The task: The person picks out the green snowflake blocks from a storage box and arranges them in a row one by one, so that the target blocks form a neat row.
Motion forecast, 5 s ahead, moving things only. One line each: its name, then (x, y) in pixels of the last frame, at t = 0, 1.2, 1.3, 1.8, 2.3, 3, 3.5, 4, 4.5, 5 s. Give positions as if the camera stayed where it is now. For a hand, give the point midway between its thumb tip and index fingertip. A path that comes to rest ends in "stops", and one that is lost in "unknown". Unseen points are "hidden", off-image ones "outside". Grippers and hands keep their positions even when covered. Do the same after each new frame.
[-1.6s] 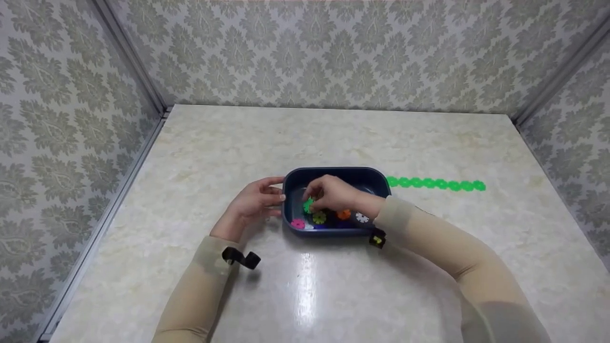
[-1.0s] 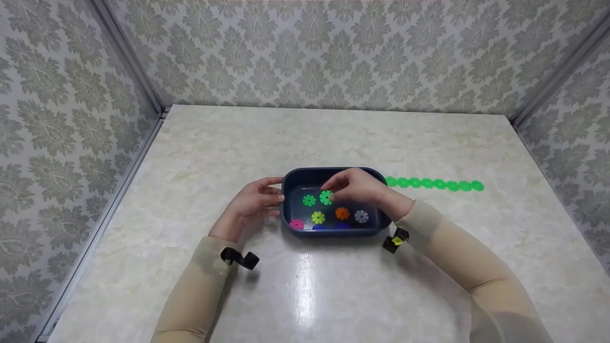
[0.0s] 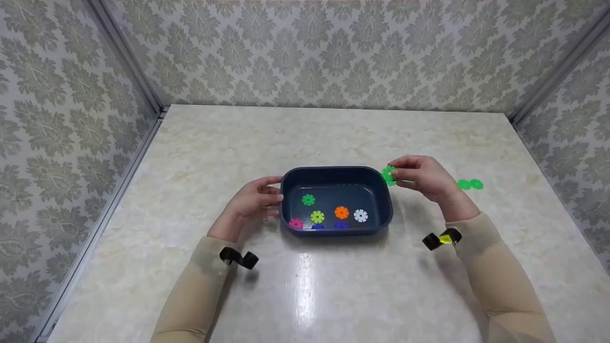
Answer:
green snowflake block: (389, 174) (473, 170) (477, 172) (491, 183) stops
right hand: (383, 168) (470, 167) (474, 169) (489, 179) (489, 180) (486, 175) (447, 152) (392, 152) (343, 167) (308, 185)

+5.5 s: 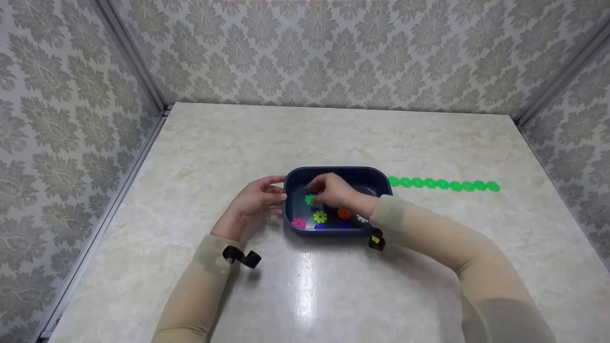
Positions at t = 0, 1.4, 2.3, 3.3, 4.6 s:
green snowflake block: (311, 199) (314, 201) (350, 184) (422, 173) hidden
right hand: (305, 194) (308, 199) (347, 182) (416, 171) unknown

